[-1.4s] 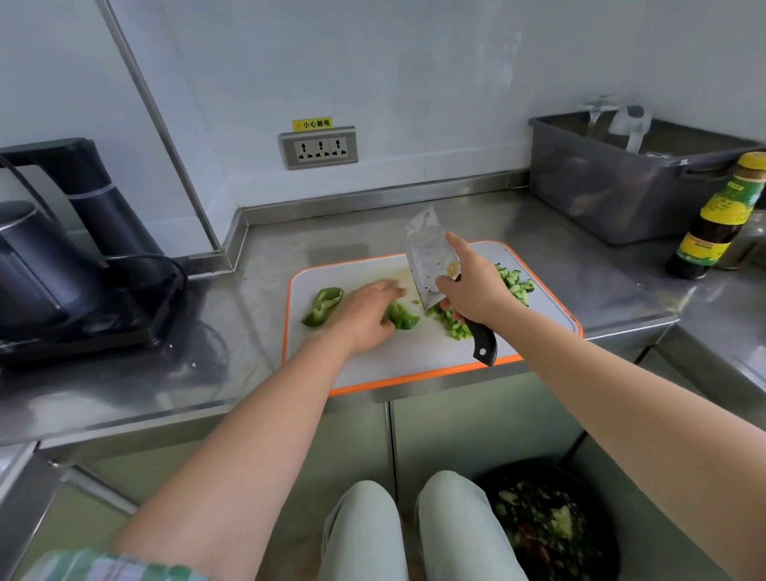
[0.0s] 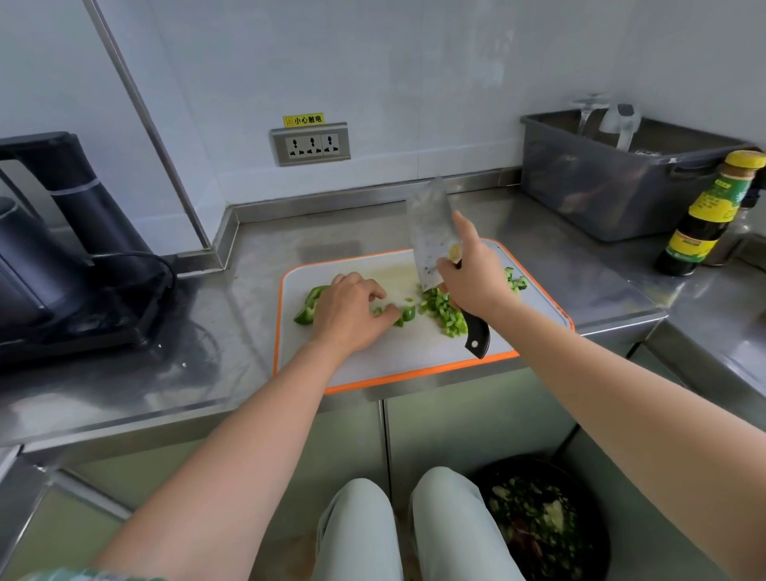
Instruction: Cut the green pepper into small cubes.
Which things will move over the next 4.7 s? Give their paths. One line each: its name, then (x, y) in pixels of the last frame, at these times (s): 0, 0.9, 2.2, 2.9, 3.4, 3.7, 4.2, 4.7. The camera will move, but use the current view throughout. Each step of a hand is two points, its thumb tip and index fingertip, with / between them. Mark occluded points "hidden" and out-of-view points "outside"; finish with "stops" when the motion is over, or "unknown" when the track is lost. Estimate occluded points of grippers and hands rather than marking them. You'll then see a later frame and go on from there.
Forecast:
cleaver with black handle: (440, 254) (422, 287) (410, 296) (400, 293) (439, 268) (436, 268) (428, 280) (417, 283)
bunch of green pepper strips: (393, 313) (360, 316) (385, 313) (387, 314) (407, 311) (398, 307) (373, 324) (367, 318)
left hand: (396, 305)/(384, 293) (341, 285)/(339, 275) (390, 314)/(390, 310) (391, 321)/(391, 316) (413, 311)/(415, 299) (410, 310)/(407, 298) (347, 285)/(346, 275) (375, 327)/(369, 303)
right hand: (445, 260)/(457, 212) (431, 292)/(430, 247) (435, 297)/(407, 260) (421, 308)/(406, 261) (444, 275)/(453, 231) (441, 274)/(450, 232) (433, 285)/(439, 245) (427, 288)/(429, 247)

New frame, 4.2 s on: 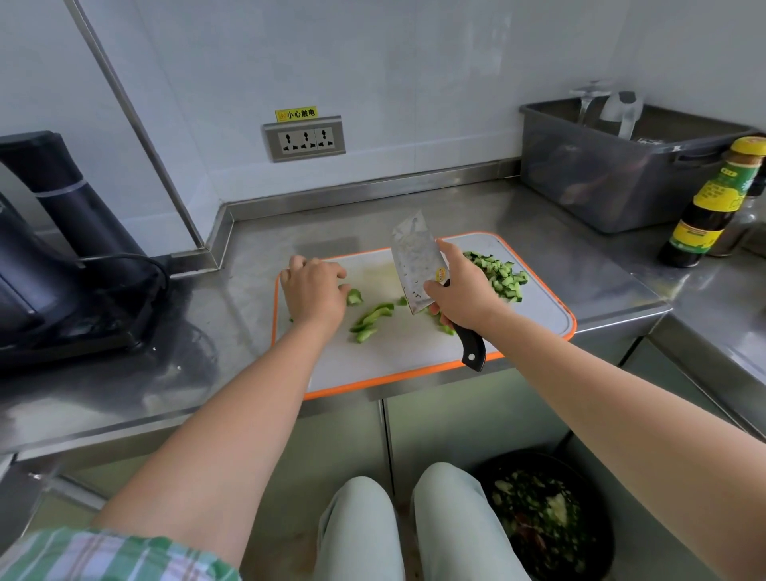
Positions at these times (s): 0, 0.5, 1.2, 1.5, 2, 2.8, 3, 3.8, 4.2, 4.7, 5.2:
cleaver with black handle: (427, 276) (416, 280) (413, 283) (408, 292) (404, 278) (400, 291) (396, 292) (398, 285) (393, 292) (397, 296) (399, 284)
bunch of green pepper strips: (372, 321) (366, 315) (386, 312) (385, 315) stops
left hand: (345, 282)/(343, 272) (373, 325)/(368, 300) (380, 315)/(391, 308) (378, 314)/(390, 306) (377, 316)/(387, 305) (374, 319)/(383, 311) (375, 320)/(384, 310) (375, 315)/(373, 314) (374, 314)/(374, 314) (380, 318)/(384, 315) (380, 318)/(382, 315)
right hand: (432, 281)/(438, 239) (426, 284)/(428, 242) (431, 286)/(406, 245) (426, 287)/(394, 253) (424, 283)/(399, 235) (421, 295)/(394, 250) (414, 296)/(394, 250) (415, 292)/(396, 243) (413, 300)/(389, 253) (424, 301)/(397, 265) (420, 293)/(395, 250)

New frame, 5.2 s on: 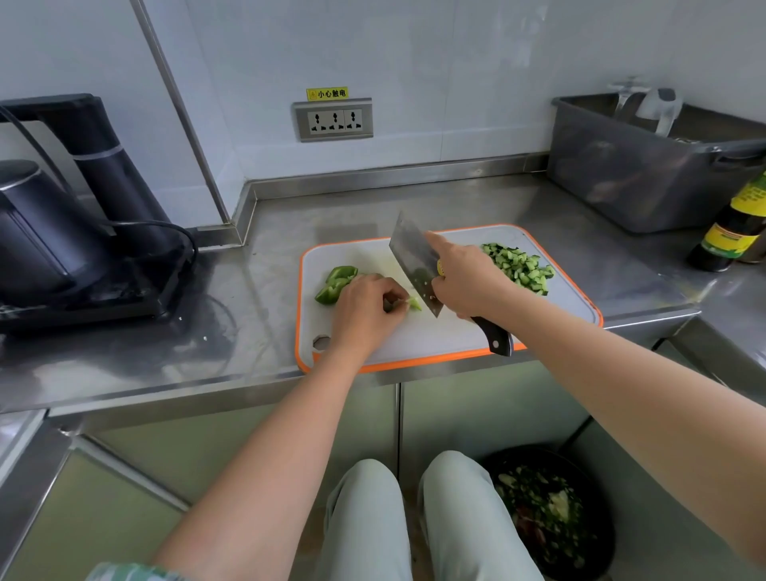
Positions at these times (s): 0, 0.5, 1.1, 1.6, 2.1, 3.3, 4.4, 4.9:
cleaver with black handle: (426, 270) (415, 278) (419, 283) (421, 280) (421, 273) (406, 280) (417, 277) (427, 278)
left hand: (404, 303)/(406, 300) (403, 306)/(408, 303) (403, 306)/(405, 306) (403, 306)/(405, 303) (400, 306)/(405, 305) (400, 303)/(393, 314) (408, 307)/(408, 303) (411, 304)/(410, 300)
right hand: (447, 280)/(424, 235) (436, 290)/(418, 239) (446, 292)/(421, 250) (447, 289)/(419, 249) (442, 286)/(421, 232) (429, 293)/(413, 242) (440, 291)/(421, 238) (448, 287)/(425, 237)

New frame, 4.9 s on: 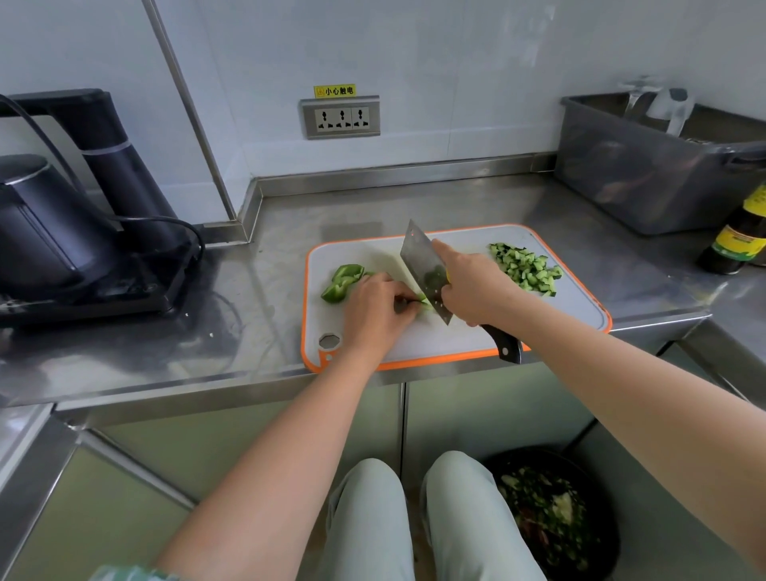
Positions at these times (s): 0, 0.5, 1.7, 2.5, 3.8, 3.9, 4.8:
cleaver with black handle: (434, 278) (435, 270) (430, 268) (429, 274) (431, 272) (425, 278) (451, 283)
left hand: (418, 304)/(418, 299) (416, 303)/(416, 299) (418, 306)/(414, 298) (409, 302)/(413, 299) (404, 303)/(410, 302) (404, 304)/(411, 304) (381, 299)/(385, 288)
right hand: (456, 287)/(434, 237) (457, 280)/(438, 228) (448, 283)/(439, 224) (451, 287)/(431, 231) (452, 288)/(437, 231) (449, 291)/(430, 239) (469, 293)/(462, 247)

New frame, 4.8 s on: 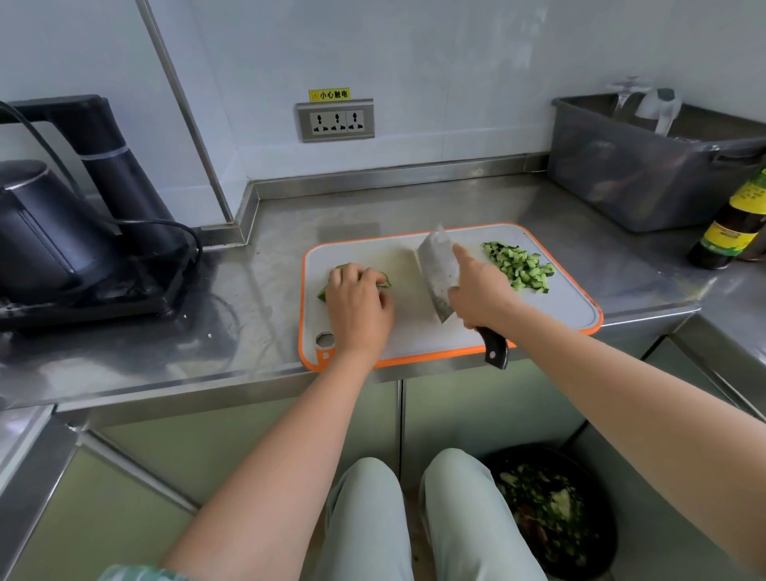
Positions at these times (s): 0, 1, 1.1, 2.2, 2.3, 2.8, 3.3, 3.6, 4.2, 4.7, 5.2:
cleaver with black handle: (445, 281) (473, 273) (461, 273) (472, 281) (469, 288) (459, 282) (450, 280) (455, 280) (454, 285) (443, 280) (445, 283)
short green pepper piece: (382, 284) (403, 293) (407, 295) (404, 292) (404, 293) (413, 299) stops
pile of diced green pepper: hidden (491, 304) (488, 307) (503, 283) (506, 279) (501, 267) stops
left hand: (376, 298)/(380, 288) (407, 301)/(406, 284) (413, 302)/(409, 284) (411, 296)/(391, 276) (413, 296)/(392, 277) (405, 300)/(401, 288) (423, 299)/(412, 300) (429, 293)/(418, 296) stops
right hand: (463, 291)/(455, 246) (490, 281)/(490, 245) (469, 282)/(477, 269) (493, 295)/(490, 280) (489, 299)/(486, 281) (472, 292)/(477, 284) (471, 285)/(470, 278) (476, 287)/(473, 274) (477, 289)/(477, 283) (467, 291)/(467, 279) (466, 292)/(466, 284)

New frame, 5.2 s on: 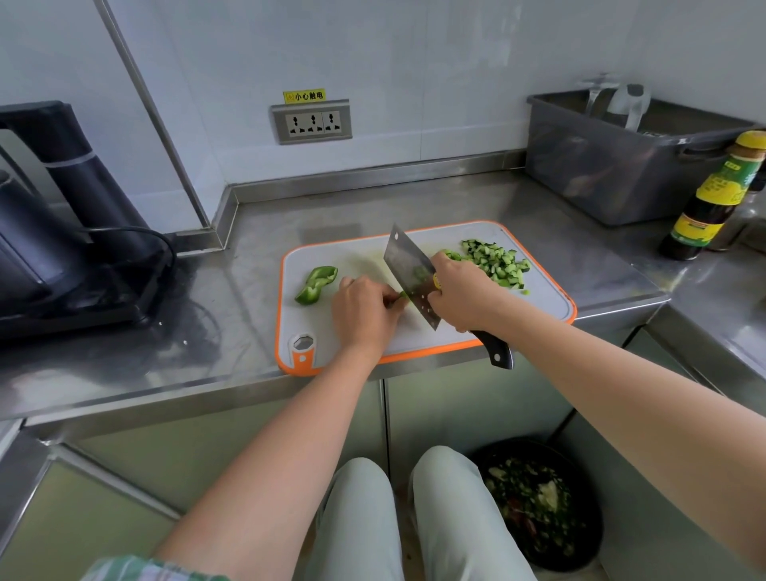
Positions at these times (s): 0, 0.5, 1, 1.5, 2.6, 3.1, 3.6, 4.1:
cleaver with black handle: (420, 281) (423, 259) (442, 263) (430, 271) (414, 285) (403, 283) (393, 280) (434, 252)
short green pepper piece: (396, 298) (397, 296) (403, 296) (373, 292) (376, 293) (375, 296) (374, 293) (393, 297)
left hand: (400, 292)/(393, 300) (396, 294)/(393, 296) (397, 295)/(415, 285) (364, 296)/(373, 284) (375, 290)/(373, 288) (375, 289)/(375, 290) (377, 290)/(375, 288) (373, 293)/(392, 285)
right hand: (441, 290)/(441, 283) (438, 270)/(444, 265) (453, 274)/(459, 268) (440, 281)/(449, 277) (437, 288)/(433, 281) (426, 292)/(426, 285) (414, 290)/(419, 286) (446, 265)/(459, 268)

